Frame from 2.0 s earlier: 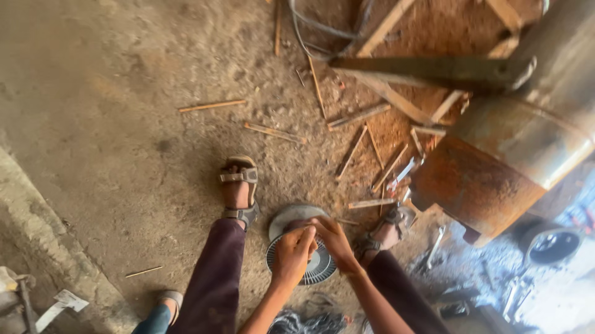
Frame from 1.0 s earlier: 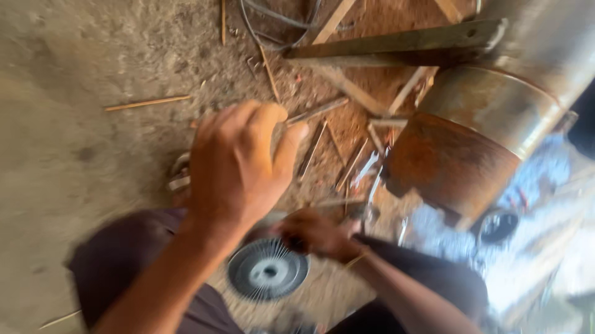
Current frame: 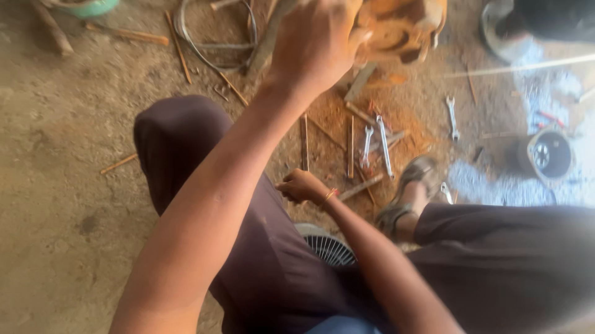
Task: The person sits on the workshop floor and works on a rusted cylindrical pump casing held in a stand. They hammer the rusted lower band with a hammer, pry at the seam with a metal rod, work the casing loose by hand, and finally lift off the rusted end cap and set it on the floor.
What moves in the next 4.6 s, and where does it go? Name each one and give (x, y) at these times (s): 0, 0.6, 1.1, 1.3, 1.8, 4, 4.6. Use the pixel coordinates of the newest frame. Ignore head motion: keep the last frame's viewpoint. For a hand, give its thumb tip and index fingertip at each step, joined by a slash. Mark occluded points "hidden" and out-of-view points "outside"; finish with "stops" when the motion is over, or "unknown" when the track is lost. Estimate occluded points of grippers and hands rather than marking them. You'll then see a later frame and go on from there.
left hand: (371, 29)/(357, 7) (336, 28)/(334, 13) (318, 26)/(307, 34) (339, 44)/(323, 25) (365, 47)/(358, 48) (396, 51)/(388, 48) (352, 81)/(345, 77)
right hand: (278, 191)/(288, 202) (276, 164)/(278, 166) (258, 173)/(257, 173) (263, 169)/(260, 168) (283, 216)/(283, 215) (253, 205)/(239, 183) (237, 202)/(229, 193)

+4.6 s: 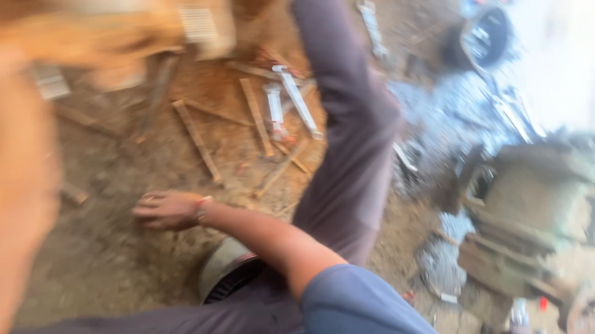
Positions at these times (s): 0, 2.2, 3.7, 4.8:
thick steel chisel rod: hidden (472, 124) outside outside
left hand: (135, 88)/(120, 82) outside (108, 83)/(104, 84) (70, 83)/(76, 93)
right hand: (141, 235)/(125, 229) (453, 115)/(468, 124) unknown

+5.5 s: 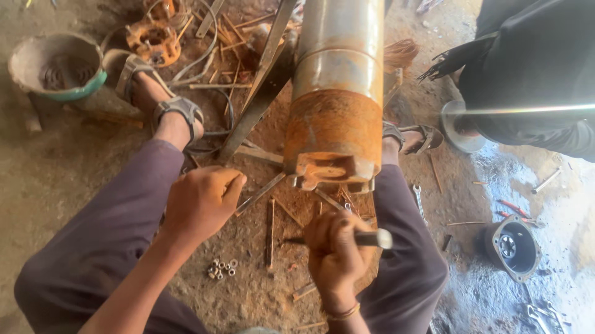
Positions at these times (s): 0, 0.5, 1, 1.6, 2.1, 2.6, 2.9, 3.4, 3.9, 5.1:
rusted cylindrical pump casing: (338, 72) (338, 72) (336, 83) (334, 89) (338, 91) (338, 79) (339, 60) (347, 34) (346, 33) (352, 87)
thick steel chisel rod: (339, 239) (269, 231) (282, 225) (276, 237) (271, 241) (277, 238) (278, 234) (283, 232) (285, 246) (285, 272)
left hand: (243, 177)/(237, 183) (252, 168)/(250, 170) (254, 153)/(277, 163) (273, 124)/(301, 138) (299, 125)/(321, 136) (306, 124)/(314, 138) (308, 140)/(284, 107) (315, 132)/(285, 87) (318, 126)/(287, 76) (347, 116)/(310, 109)
right hand: (356, 221)/(345, 247) (255, 229)/(265, 245) (272, 226)/(281, 232) (276, 243)/(275, 243) (267, 245)/(270, 248) (267, 242)/(281, 249) (267, 237)/(278, 241) (269, 232)/(277, 235) (267, 240)/(278, 234) (282, 286)/(279, 283)

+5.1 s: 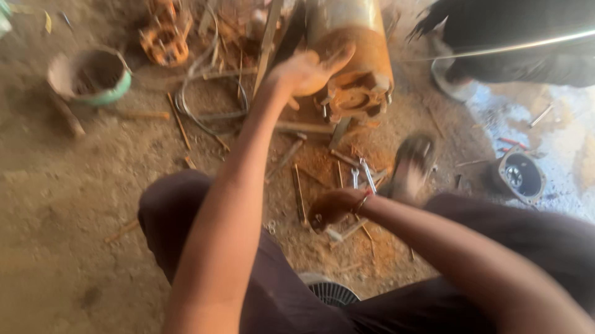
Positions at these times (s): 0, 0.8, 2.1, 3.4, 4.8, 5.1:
rusted cylindrical pump casing: (349, 37) (338, 13) (330, 30) (317, 47) (313, 52) (317, 46)
thick steel chisel rod: (318, 221) (387, 189) (387, 91) (363, 108) (457, 72) (447, 66)
left hand: (351, 55)/(314, 68) (343, 89)/(290, 118) (332, 107)/(296, 104) (317, 118)/(286, 118) (305, 120)/(275, 124) (310, 114)/(282, 114)
right hand: (317, 232)/(314, 232) (402, 190)/(391, 182) (384, 90)/(386, 86) (369, 105)/(367, 102) (410, 70)/(413, 60) (402, 71)/(400, 67)

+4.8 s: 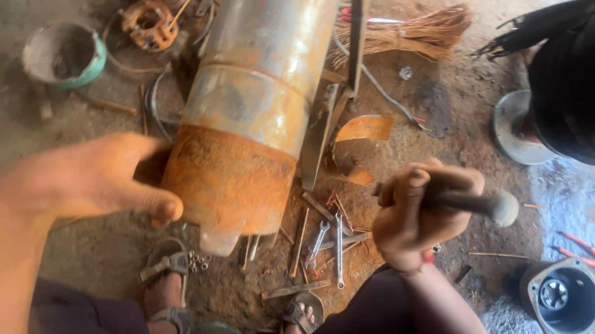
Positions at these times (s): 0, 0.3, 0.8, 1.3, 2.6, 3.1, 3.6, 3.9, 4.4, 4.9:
rusted cylindrical pump casing: (256, 97) (254, 95) (259, 80) (262, 59) (261, 53) (265, 51) (260, 56) (259, 56) (258, 60) (261, 68)
thick steel chisel rod: (446, 199) (445, 175) (368, 144) (429, 190) (407, 131) (364, 131) (389, 147) (362, 149) (461, 180) (365, 185)
left hand: (177, 215)/(186, 181) (178, 213)/(192, 174) (186, 207)/(188, 181) (205, 204)/(211, 162) (221, 203)/(186, 202) (211, 201)/(192, 196) (205, 200)/(187, 201) (207, 200)/(184, 199) (203, 203)/(173, 208) (198, 205)/(162, 209)
right hand: (377, 167)/(384, 154) (375, 158)/(373, 151) (358, 146)/(365, 151) (390, 193)/(388, 215) (370, 126)/(379, 127) (361, 133)/(375, 140) (368, 150)/(378, 145) (370, 155)/(367, 159) (379, 178)/(384, 177) (349, 188)/(347, 183)

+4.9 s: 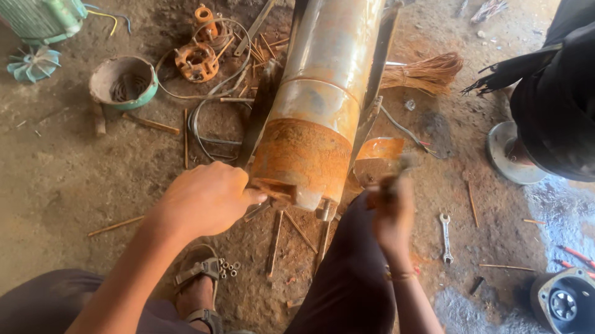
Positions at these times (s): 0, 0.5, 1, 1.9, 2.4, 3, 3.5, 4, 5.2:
rusted cylindrical pump casing: (319, 91) (318, 98) (331, 70) (324, 58) (325, 82) (320, 94) (318, 90) (316, 90) (323, 82)
thick steel chisel rod: (394, 184) (389, 180) (390, 184) (318, 204) (351, 210) (366, 182) (399, 175) (416, 169) (360, 165)
left hand: (264, 194)/(230, 200) (261, 197)/(228, 200) (265, 187)/(241, 181) (288, 148)/(291, 142) (287, 157)/(289, 164) (273, 157)/(270, 165) (275, 154)/(267, 161) (274, 153)/(267, 160) (281, 150)/(273, 154)
right hand: (380, 188)/(380, 181) (350, 188)/(355, 180) (354, 178)/(351, 171) (318, 204)/(318, 210) (340, 217)/(343, 222) (356, 175)/(365, 187) (362, 167)/(370, 174) (375, 162)/(378, 163) (383, 172)/(387, 168)

